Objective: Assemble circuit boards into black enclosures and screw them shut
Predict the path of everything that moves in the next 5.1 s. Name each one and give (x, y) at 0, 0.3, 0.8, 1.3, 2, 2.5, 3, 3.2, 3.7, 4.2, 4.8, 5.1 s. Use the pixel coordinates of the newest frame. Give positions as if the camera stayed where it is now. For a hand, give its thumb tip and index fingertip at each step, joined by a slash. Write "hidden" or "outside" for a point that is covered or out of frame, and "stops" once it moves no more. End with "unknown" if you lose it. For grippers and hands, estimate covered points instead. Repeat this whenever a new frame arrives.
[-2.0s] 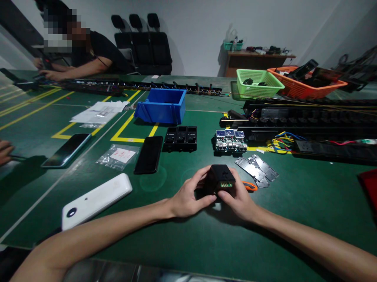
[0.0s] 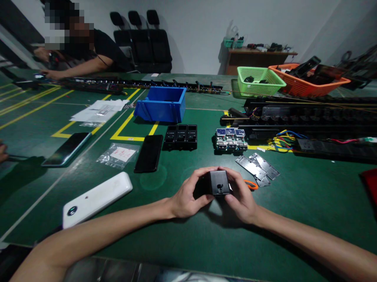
black rectangular enclosure with circuit board: (217, 184) (217, 185) (216, 188) (216, 190) (216, 189) (217, 185) (218, 179) (218, 178) (215, 175) (217, 179) (212, 181) (212, 181)
left hand: (213, 200)/(214, 170) (212, 202)/(214, 170) (214, 207)/(215, 176) (215, 207)/(216, 178) (215, 207)/(217, 178) (214, 202)/(214, 173) (213, 195)/(214, 166) (212, 195)/(213, 167) (211, 188)/(210, 163) (217, 196)/(219, 171) (215, 192)/(214, 170) (215, 192)/(215, 170)
right hand: (226, 197)/(221, 170) (223, 197)/(221, 172) (222, 202)/(221, 174) (220, 205)/(221, 175) (221, 203)/(221, 175) (226, 197)/(222, 173) (227, 188)/(223, 168) (227, 189)/(222, 167) (216, 189)/(220, 161) (223, 187)/(230, 161) (221, 185)/(225, 164) (220, 187)/(224, 165)

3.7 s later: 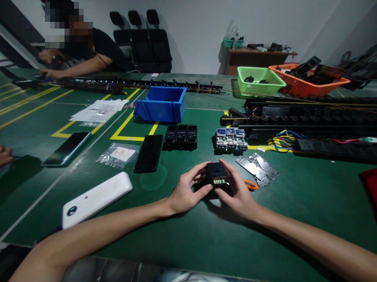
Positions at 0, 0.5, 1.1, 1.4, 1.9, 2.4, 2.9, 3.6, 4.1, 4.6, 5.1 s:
black rectangular enclosure with circuit board: (216, 175) (217, 179) (213, 181) (212, 181) (211, 183) (208, 184) (198, 174) (196, 174) (198, 176) (196, 171) (196, 171)
orange and black screwdriver: (247, 184) (247, 184) (247, 184) (247, 184) (247, 184) (247, 184) (237, 182) (240, 181) (238, 182) (244, 183) (244, 183)
left hand: (211, 188)/(210, 163) (217, 196)/(219, 170) (215, 192)/(214, 170) (215, 192)/(215, 170) (215, 198)/(210, 175) (211, 196)/(216, 170) (205, 183)/(203, 162) (202, 182)/(207, 164) (203, 183)/(207, 164) (202, 179)/(205, 160) (202, 177)/(204, 159)
right hand: (216, 189)/(220, 161) (223, 187)/(230, 161) (221, 185)/(225, 164) (220, 187)/(224, 165) (220, 190)/(224, 165) (218, 190)/(220, 164) (246, 186)/(245, 181) (249, 184)/(247, 180) (247, 185)/(245, 181) (253, 189)/(251, 185) (252, 189)/(250, 184)

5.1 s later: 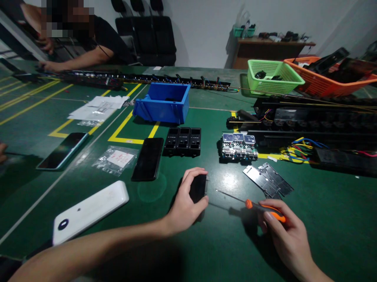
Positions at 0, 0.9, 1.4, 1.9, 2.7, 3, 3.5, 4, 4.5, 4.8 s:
black rectangular enclosure with circuit board: (198, 188) (198, 182) stops
orange and black screwdriver: (254, 207) (243, 187) (244, 188) (242, 189) (242, 190) (242, 191) (242, 190) (242, 192) (241, 189) (241, 188)
left hand: (205, 196)/(208, 175) (205, 187)/(210, 170) (205, 187)/(211, 169) (205, 186)/(210, 169) stops
right hand: (264, 213)/(262, 206) (253, 191)/(249, 186) (251, 191)/(251, 186) (249, 194)/(249, 188) (249, 194)/(249, 188) (249, 196)/(249, 190) (253, 195)/(253, 190) (254, 194)/(253, 192) (256, 195)/(256, 187) (254, 190)/(251, 185)

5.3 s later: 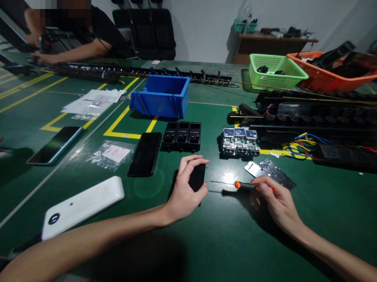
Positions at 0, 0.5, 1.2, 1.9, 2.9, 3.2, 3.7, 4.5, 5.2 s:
right hand: (259, 184)/(252, 188) (259, 187)/(259, 182) (257, 191)/(257, 180) (258, 187)/(253, 188) (255, 190)/(255, 184) (256, 188)/(253, 186) (253, 194)/(255, 185) stops

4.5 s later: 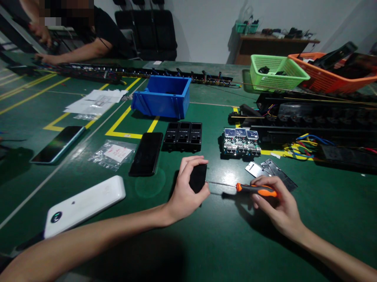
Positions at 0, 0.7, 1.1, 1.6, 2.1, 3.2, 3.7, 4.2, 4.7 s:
right hand: (255, 195)/(257, 186) (254, 195)/(257, 184) (256, 191)/(252, 188) (254, 194)/(256, 189) (255, 191)/(251, 190) (254, 193)/(255, 185) (257, 188)/(251, 191) (255, 193)/(253, 189) (253, 196)/(254, 187)

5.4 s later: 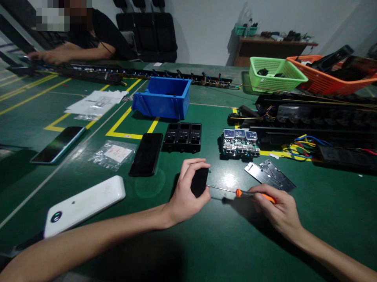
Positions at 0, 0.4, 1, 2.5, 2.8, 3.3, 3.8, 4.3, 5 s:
black rectangular enclosure with circuit board: (200, 180) (200, 181) (200, 181) (203, 200) (202, 200) (207, 213) (226, 207) (233, 208) (233, 217)
orange and black screwdriver: (244, 194) (245, 193) (247, 194) (233, 190) (233, 190) (234, 187) stops
right hand: (253, 193)/(248, 196) (250, 198)/(251, 194) (254, 194)/(252, 194) (242, 196)/(236, 191) (241, 196)/(236, 189) (231, 253)/(225, 206) (250, 217)/(250, 193) (238, 223)/(245, 197) (239, 227)/(244, 201)

